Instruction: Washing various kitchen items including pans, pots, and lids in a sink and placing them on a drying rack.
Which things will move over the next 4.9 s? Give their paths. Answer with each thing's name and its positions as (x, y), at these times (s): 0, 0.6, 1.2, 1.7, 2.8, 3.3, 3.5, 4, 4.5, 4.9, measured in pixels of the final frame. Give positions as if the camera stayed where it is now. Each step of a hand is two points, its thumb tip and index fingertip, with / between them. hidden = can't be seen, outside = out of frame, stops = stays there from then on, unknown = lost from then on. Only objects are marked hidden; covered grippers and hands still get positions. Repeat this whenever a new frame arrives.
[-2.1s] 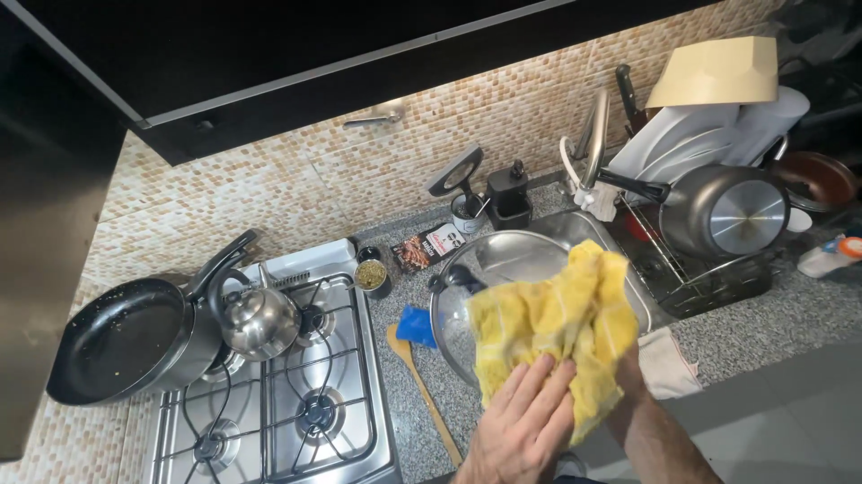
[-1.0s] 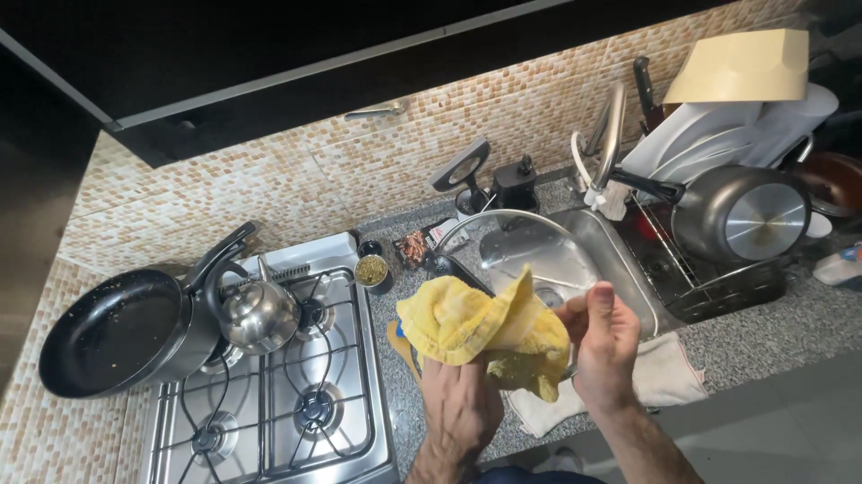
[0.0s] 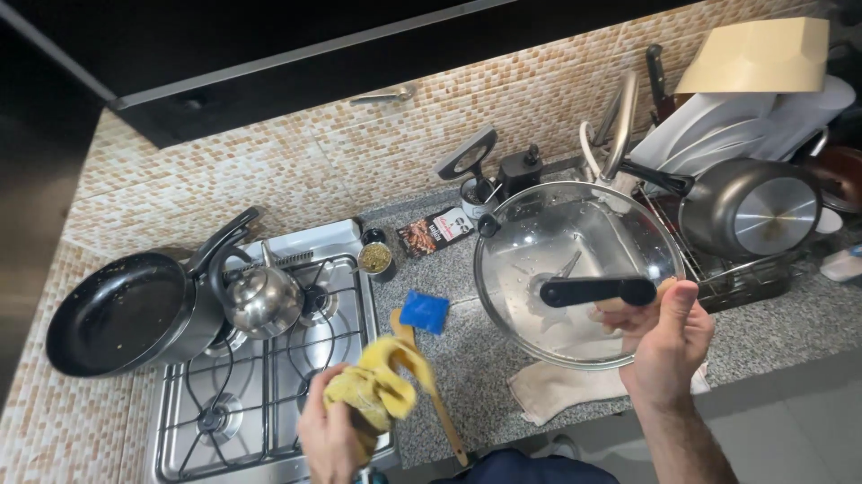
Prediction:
glass pot lid: (579, 276) (292, 372) (268, 390) (267, 396) (255, 374) stops
yellow cloth: (377, 387) outside outside outside (175, 403) stops
black frying pan: (119, 316) (119, 316) (119, 316) (119, 316) (119, 316) (67, 362) (101, 353) (363, 290) (505, 262) (541, 282)
gray saucepan with black handle: (193, 323) (193, 323) (193, 323) (193, 323) (193, 323) hidden hidden hidden (497, 331) (522, 349)
left hand: (342, 399)/(351, 375) outside outside outside unknown
right hand: (689, 290)/(641, 309) (338, 312)/(331, 336) (293, 334)/(291, 356) (295, 356)/(304, 344) (83, 314)/(84, 298) (80, 319)/(86, 299) (134, 318)/(141, 298) (446, 307)/(451, 294) (595, 290)/(595, 277) (625, 324)/(631, 307)

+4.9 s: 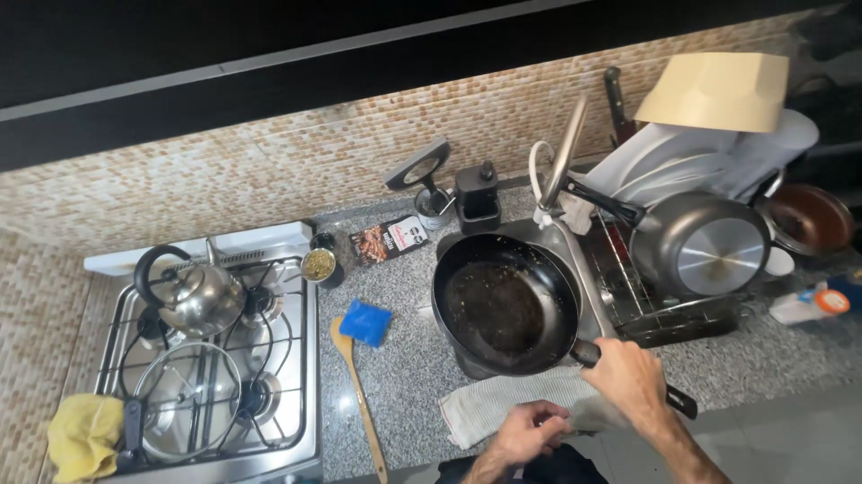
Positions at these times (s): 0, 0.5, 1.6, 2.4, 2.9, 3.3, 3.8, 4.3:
black frying pan: (505, 304) (398, 254) (537, 321) (505, 274) (499, 276) (523, 263) (521, 259) (528, 269)
gray saucepan with black handle: (482, 366) (461, 246) (384, 227) stops
blue sponge: (365, 323) (365, 323) (365, 323) (365, 323) (365, 323) (365, 323) (365, 323) (351, 309)
left hand: (559, 415)/(564, 410) (496, 351)/(517, 342) (447, 372)/(455, 377) (543, 343)/(547, 349) (515, 345)/(525, 361) (519, 332)/(530, 350) (513, 329)/(522, 347) (499, 332)/(502, 349)
right hand: (580, 368)/(590, 349) (460, 325)/(479, 317) (594, 388)/(614, 365) (558, 364)/(552, 340) (544, 215)/(542, 180) (547, 201)/(548, 172) (527, 266)/(529, 269) (374, 327)/(346, 311)

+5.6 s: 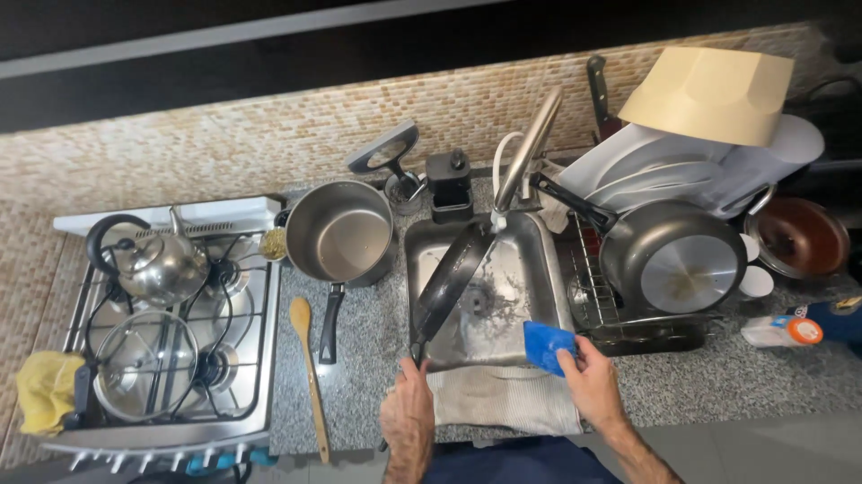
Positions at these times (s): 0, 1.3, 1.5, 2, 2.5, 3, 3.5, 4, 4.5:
black frying pan: (455, 276) (421, 335) (419, 336) (420, 332) (420, 336) (415, 333) (418, 328) stops
blue sponge: (550, 347) (392, 361) (397, 378) (410, 390) (426, 279) (455, 334) (446, 375) (404, 378) (457, 378)
left hand: (426, 364)/(410, 376) (388, 425)/(375, 407) (381, 420)/(377, 417) (377, 409)/(377, 412) (374, 411)/(374, 409) (365, 405)/(363, 410) (371, 400)/(366, 410) (381, 408)/(377, 410) (372, 400)/(369, 404)
right hand: (560, 355)/(564, 339) (398, 371)/(377, 358) (399, 383)/(378, 380) (409, 390)/(397, 390) (412, 301)/(414, 294) (450, 337)/(450, 328) (442, 382)/(434, 381) (404, 384)/(393, 377) (456, 375)/(453, 374)

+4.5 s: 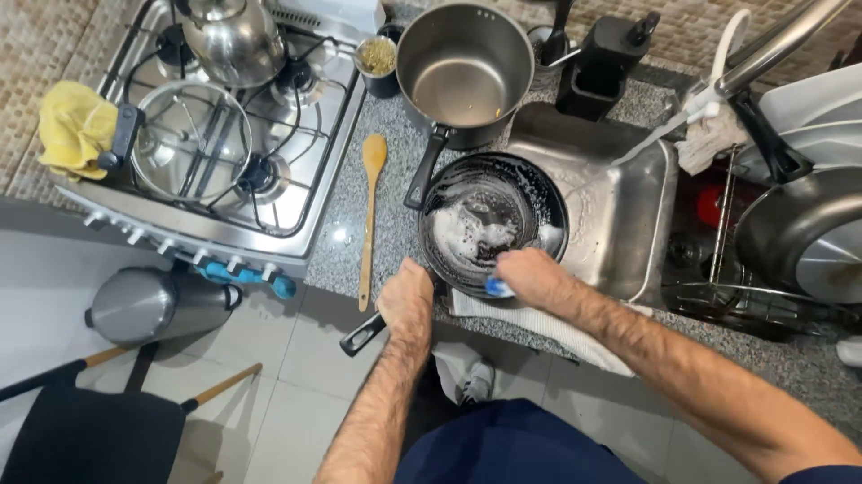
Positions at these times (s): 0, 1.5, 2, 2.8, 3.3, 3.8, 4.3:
black frying pan: (493, 225) (503, 232) (510, 234) (513, 239) (511, 239) (514, 236) (513, 225)
blue sponge: (497, 285) (563, 211) (445, 216) (532, 194) (505, 293) (462, 233) (488, 202)
left hand: (414, 275)/(409, 278) (410, 261)/(406, 262) (415, 255)/(412, 257) (418, 254)/(411, 258) (419, 255)/(411, 257) (423, 259)/(417, 264) (418, 260)/(413, 257)
right hand: (510, 282)/(506, 280) (563, 219)/(561, 207) (445, 198)/(449, 194) (546, 203)/(534, 194) (523, 328)/(495, 283) (466, 263)/(443, 246) (502, 226)/(489, 221)

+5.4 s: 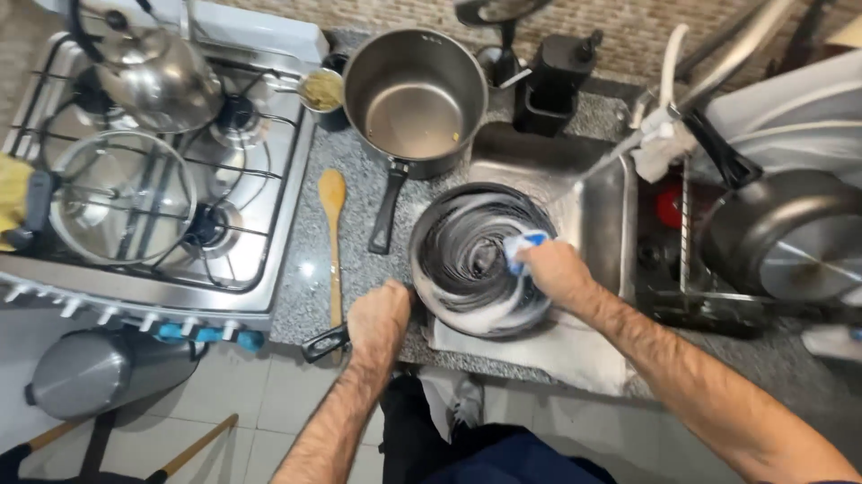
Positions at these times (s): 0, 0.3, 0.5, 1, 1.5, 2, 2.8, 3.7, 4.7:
black frying pan: (485, 259) (487, 255) (492, 260) (492, 250) (528, 257) (577, 213) (573, 186) (572, 229) (581, 237)
blue sponge: (525, 250) (463, 286) (510, 218) (467, 235) (444, 125) (452, 115) stops
left hand: (397, 294)/(389, 295) (394, 295)/(391, 298) (397, 293)/(394, 297) (398, 290)/(393, 293) (436, 302)/(431, 302) (501, 272)/(490, 266) (502, 254)/(488, 245) (518, 301)/(502, 292) (527, 310)/(512, 304)
right hand: (522, 265)/(508, 263) (482, 291)/(464, 293) (511, 243)/(497, 240) (492, 256)/(487, 256) (467, 158)/(444, 135) (586, 159)/(571, 151) (561, 178)/(544, 178) (625, 232)/(631, 222) (641, 255)/(652, 239)

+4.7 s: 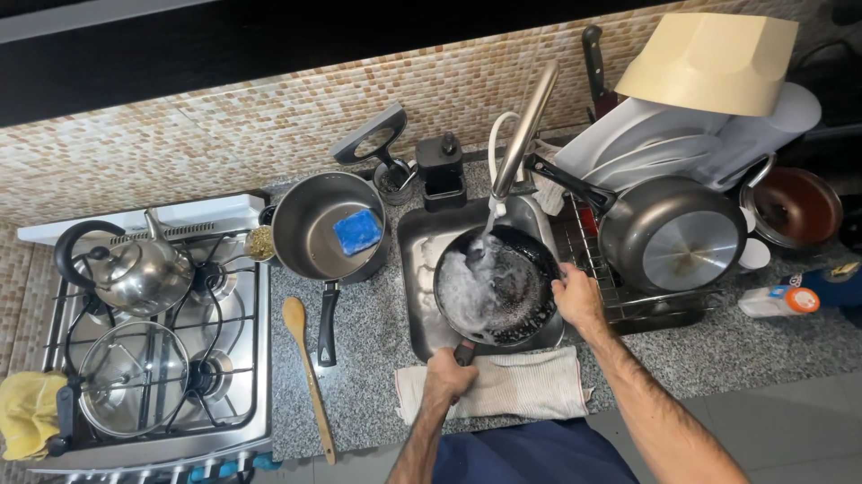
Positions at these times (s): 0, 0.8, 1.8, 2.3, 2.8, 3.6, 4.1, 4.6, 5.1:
black frying pan: (497, 285) (503, 289) (509, 262) (487, 286) (479, 259) (479, 248) (497, 264) (483, 271) (497, 248)
left hand: (470, 366)/(458, 363) (471, 372)/(464, 371) (478, 349)/(466, 343) (459, 360)/(444, 360) (455, 340)/(438, 335) (451, 333)/(435, 328) (476, 352)/(463, 345) (451, 348)/(441, 345) (483, 310)/(478, 317)
right hand: (553, 283)/(560, 265) (558, 283)/(563, 274) (568, 267)/(574, 256) (539, 284)/(546, 277) (532, 274)/(538, 267) (529, 267)/(535, 255) (555, 270)/(565, 262) (535, 281)/(545, 281) (505, 212)/(511, 208)

